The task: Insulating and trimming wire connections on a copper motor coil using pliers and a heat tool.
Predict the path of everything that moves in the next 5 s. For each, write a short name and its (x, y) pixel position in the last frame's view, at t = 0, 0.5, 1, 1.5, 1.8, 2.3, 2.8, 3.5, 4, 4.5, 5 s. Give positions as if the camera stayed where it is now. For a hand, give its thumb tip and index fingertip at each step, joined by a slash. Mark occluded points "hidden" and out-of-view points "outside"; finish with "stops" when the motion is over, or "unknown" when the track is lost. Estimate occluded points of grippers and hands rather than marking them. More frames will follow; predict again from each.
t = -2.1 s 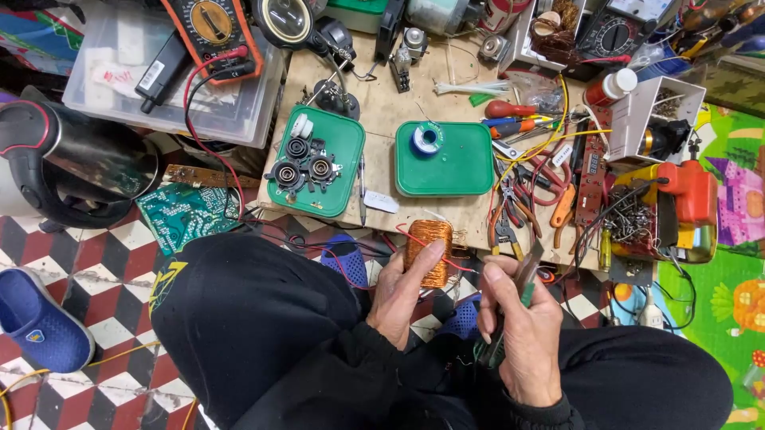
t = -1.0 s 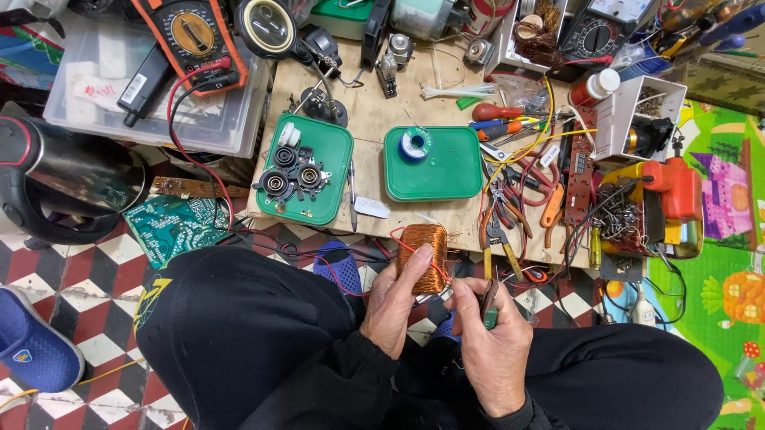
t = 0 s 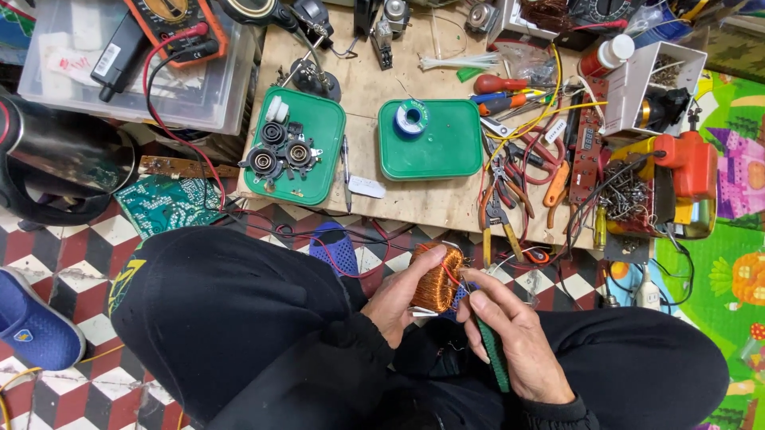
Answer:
copper wire toroidal coil: (435, 276) (432, 271) (432, 271) (431, 272) (432, 272) (429, 273) (430, 272) (426, 269) stops
green utility knife: (486, 334) (486, 343) (485, 346) (484, 346) (484, 346) (484, 347) (484, 347) (490, 357) (487, 351) (481, 341) (477, 338)
left hand: (434, 253)/(451, 265) (440, 258)/(449, 270) (439, 259)/(450, 264) (439, 259)/(450, 270) (440, 259)/(450, 271) (438, 259)/(447, 268) (438, 258)/(448, 268) (437, 258)/(443, 265) stops
right hand: (476, 298)/(460, 271) (482, 300)/(460, 271) (480, 300)/(457, 271) (483, 296)/(460, 272) (484, 297)/(459, 271) (479, 297)/(460, 273) (483, 295)/(461, 272) (489, 311)/(466, 289) (488, 308)/(467, 295) (475, 303)/(456, 275) (471, 300)/(454, 273)

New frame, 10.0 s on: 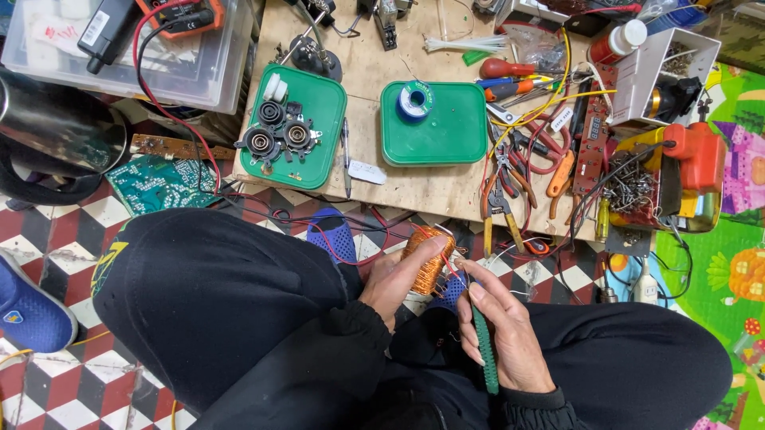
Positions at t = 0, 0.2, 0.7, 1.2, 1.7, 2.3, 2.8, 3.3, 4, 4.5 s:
copper wire toroidal coil: (427, 259) (427, 260) (424, 257) (424, 257) (424, 257) (425, 257) (424, 257) (441, 256) (468, 272) (449, 295)
green utility knife: (482, 331) (481, 330) (484, 332) (487, 335) (484, 335) (486, 336) (501, 334) (541, 274) (567, 287) (532, 268)
left hand: (435, 244)/(444, 254) (437, 244)/(443, 256) (439, 245)/(443, 255) (440, 247)/(443, 258) (439, 246)/(443, 255) (441, 248)/(443, 259) (437, 247)/(441, 254) (423, 226)/(445, 222) (480, 241)/(488, 260) (500, 271)/(464, 279)
right hand: (474, 288)/(457, 259) (476, 286)/(459, 257) (479, 284)/(458, 257) (480, 284)/(455, 260) (478, 287)/(459, 264) (482, 285)/(457, 261) (504, 277)/(475, 261) (524, 244)/(510, 229) (562, 285)/(502, 218) (492, 308)/(467, 251)

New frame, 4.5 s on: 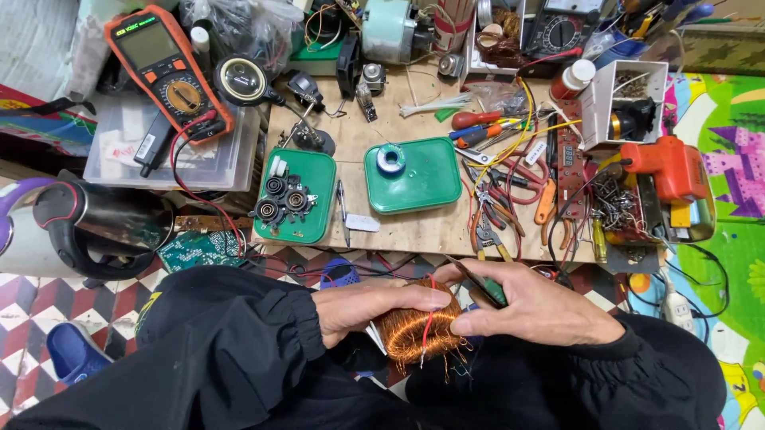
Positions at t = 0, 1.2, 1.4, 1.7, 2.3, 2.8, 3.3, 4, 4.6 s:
copper wire toroidal coil: (418, 322) (430, 273) (435, 258) (415, 261) (391, 259) (375, 269) (383, 277) stops
green utility knife: (490, 291) (474, 296) (471, 297) (449, 310) (427, 312) (453, 301) (461, 317) (462, 324) (460, 326)
left hand: (446, 296)/(437, 308) (407, 221)/(424, 266) (407, 270)/(413, 270) (384, 288)/(398, 204) (390, 273)/(399, 228) (352, 242)/(391, 240) (358, 249)/(395, 248) (369, 257)/(403, 261) (372, 259)/(408, 265)
right hand: (454, 331)/(437, 283) (471, 262)/(440, 260) (481, 260)/(459, 253) (469, 267)/(455, 254) (442, 258)/(416, 257) (447, 263)/(430, 238) (447, 279)/(427, 253) (446, 285)/(427, 262) (446, 280)/(422, 264)

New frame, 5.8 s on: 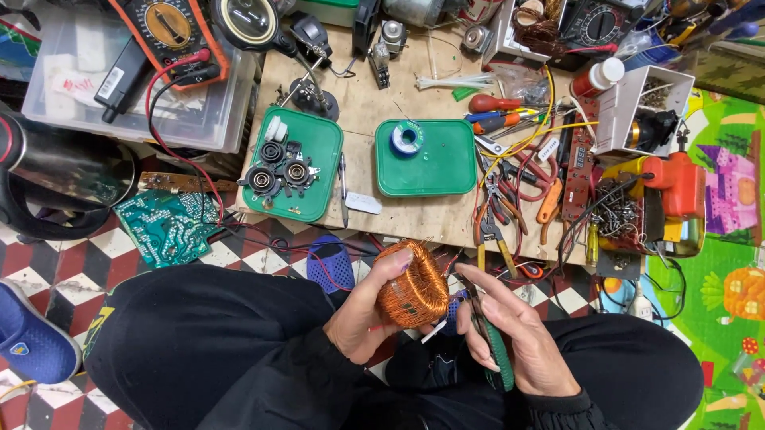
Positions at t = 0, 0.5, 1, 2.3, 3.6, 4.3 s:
green utility knife: (491, 333) (487, 332) (480, 336) (487, 337) (478, 343) (477, 343)
right hand: (485, 300)/(458, 265) (481, 297)/(454, 266) (475, 294)/(449, 266) (480, 296)/(460, 265) (465, 295)/(442, 269) (465, 290)/(439, 267)

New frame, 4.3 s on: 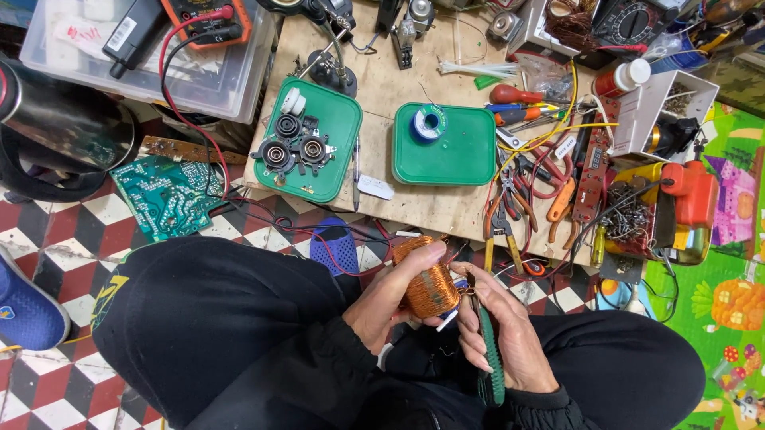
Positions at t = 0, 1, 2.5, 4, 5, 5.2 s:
copper wire toroidal coil: (426, 278) (426, 277) (427, 276) (436, 281) (443, 286) (442, 286)
green utility knife: (489, 339) (491, 336) (492, 335) (518, 343) stops
left hand: (432, 250)/(451, 262) (430, 247)/(451, 263) (431, 246)/(450, 257) (460, 318)/(447, 248) (470, 332)/(456, 251) (470, 332)/(456, 251)
right hand: (482, 285)/(454, 259) (479, 283)/(454, 262) (486, 280)/(453, 261) (505, 297)/(485, 255) (513, 292)/(476, 266) (512, 293)/(481, 262)

